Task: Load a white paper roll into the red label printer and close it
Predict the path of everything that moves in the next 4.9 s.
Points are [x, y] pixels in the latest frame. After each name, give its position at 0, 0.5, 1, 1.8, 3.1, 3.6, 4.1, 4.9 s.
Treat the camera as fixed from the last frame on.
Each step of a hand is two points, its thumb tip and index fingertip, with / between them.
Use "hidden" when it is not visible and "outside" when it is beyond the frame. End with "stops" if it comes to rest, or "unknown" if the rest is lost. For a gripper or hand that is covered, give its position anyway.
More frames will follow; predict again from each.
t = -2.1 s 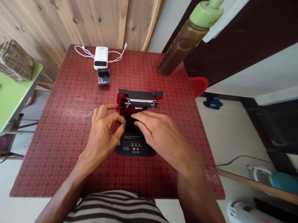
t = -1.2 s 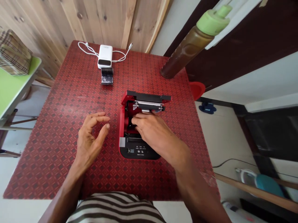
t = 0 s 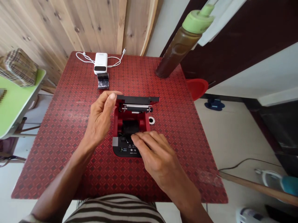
white paper roll with black wrap: [130, 126] hidden hidden hidden [129, 121] [129, 121] [127, 125] [162, 139]
left hand: [115, 92]/[124, 98] [121, 125]/[114, 109] [121, 128]/[117, 113] [116, 137]/[114, 121] [115, 137]/[114, 121] stops
right hand: [141, 141]/[130, 137] [137, 143]/[130, 140] [142, 143]/[141, 130] [145, 158]/[152, 140] [153, 122]/[147, 116] [134, 123]/[131, 124] [130, 123]/[129, 123] [160, 143]/[156, 139]

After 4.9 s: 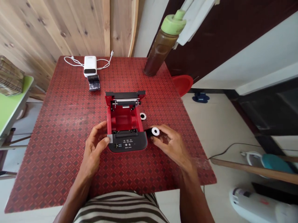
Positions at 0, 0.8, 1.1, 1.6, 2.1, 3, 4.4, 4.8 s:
white paper roll with black wrap: [154, 132] [146, 132] stops
white paper roll with black wrap: [143, 116] [143, 116] [144, 115] [166, 128] [116, 124] [118, 122] hidden hidden
left hand: [108, 136]/[108, 123] [107, 136]/[107, 122] [108, 136]/[107, 122] [109, 135]/[108, 123] [110, 135]/[109, 124] [110, 135]/[109, 124] [115, 124]/[106, 111] [115, 127]/[110, 113]
right hand: [153, 137]/[149, 134] [145, 121]/[143, 116] [141, 120]/[142, 118] [164, 137]/[154, 121] [126, 126]/[122, 124] [125, 120]/[118, 120] [134, 139]/[123, 138] [132, 139]/[130, 126]

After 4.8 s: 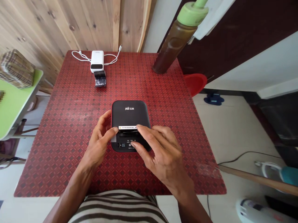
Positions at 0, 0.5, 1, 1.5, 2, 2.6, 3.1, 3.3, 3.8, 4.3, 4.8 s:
white paper roll with black wrap: hidden hidden hidden hidden hidden [127, 122] [125, 121] [126, 121] [127, 120] [173, 99] [149, 114]
left hand: [119, 125]/[115, 111] [115, 128]/[113, 114] [115, 133]/[113, 117] [115, 134]/[112, 117] [115, 133]/[112, 117] [114, 134]/[112, 118] [107, 132]/[111, 119] [107, 132]/[110, 119] [108, 132]/[110, 120] stops
right hand: [136, 139]/[135, 126] [142, 145]/[145, 133] [144, 150]/[149, 141] [143, 151]/[148, 140] [143, 150]/[147, 139] [152, 147]/[153, 137] [126, 121]/[122, 125] [127, 118]/[122, 119] [129, 121]/[126, 122] [165, 102]/[172, 100] [146, 118]/[148, 114]

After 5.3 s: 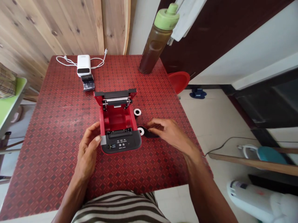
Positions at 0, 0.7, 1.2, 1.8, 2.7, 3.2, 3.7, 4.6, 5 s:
white paper roll with black wrap: [142, 132] [163, 131] [129, 154] [120, 138] [117, 123] [118, 124] [114, 125] hidden hidden
left hand: [100, 134]/[101, 123] [96, 135]/[95, 123] [131, 161]/[128, 136] [118, 151]/[112, 133] [79, 136]/[79, 130] [84, 131]/[85, 128] [85, 130]/[86, 126] [99, 112]/[101, 118] [106, 126]/[98, 111]
right hand: [148, 128]/[144, 128] [156, 137]/[153, 133] [127, 176]/[118, 148] [122, 146]/[120, 140] [120, 124]/[118, 127] [121, 121]/[120, 124] [119, 131]/[115, 134] [129, 134]/[122, 135] [130, 136]/[123, 138]

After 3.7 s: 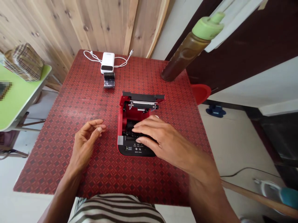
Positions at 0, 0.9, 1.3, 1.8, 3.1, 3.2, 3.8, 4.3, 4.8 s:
white paper roll with black wrap: [133, 126] hidden hidden hidden hidden hidden [135, 127] [131, 127] [142, 126]
left hand: [103, 126]/[102, 122] [124, 112]/[123, 117] [126, 126]/[118, 109] [126, 127]/[122, 112] [122, 135]/[120, 120] [122, 135]/[120, 120] [119, 136]/[119, 121] stops
right hand: [137, 134]/[132, 136] [148, 140]/[141, 139] [149, 142]/[142, 142] [144, 144]/[144, 132] [153, 157]/[156, 140] [153, 157]/[157, 140] [145, 127]/[137, 127] [133, 124]/[130, 126] [143, 129]/[139, 125]

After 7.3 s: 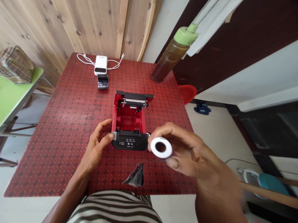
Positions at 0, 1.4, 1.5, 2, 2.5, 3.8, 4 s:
white paper roll with black wrap: [161, 149] [126, 122] [127, 121] [126, 123] [127, 122] hidden hidden
left hand: [113, 132]/[113, 121] [115, 132]/[115, 122] [115, 132]/[115, 122] [115, 132]/[115, 122] [114, 132]/[114, 122] [119, 120]/[116, 106] [119, 126]/[116, 109]
right hand: [165, 158]/[153, 145] [130, 123]/[127, 123] [130, 122]/[127, 123] [132, 121]/[125, 122] [130, 129]/[125, 135] [143, 137]/[134, 137] [142, 137]/[134, 137]

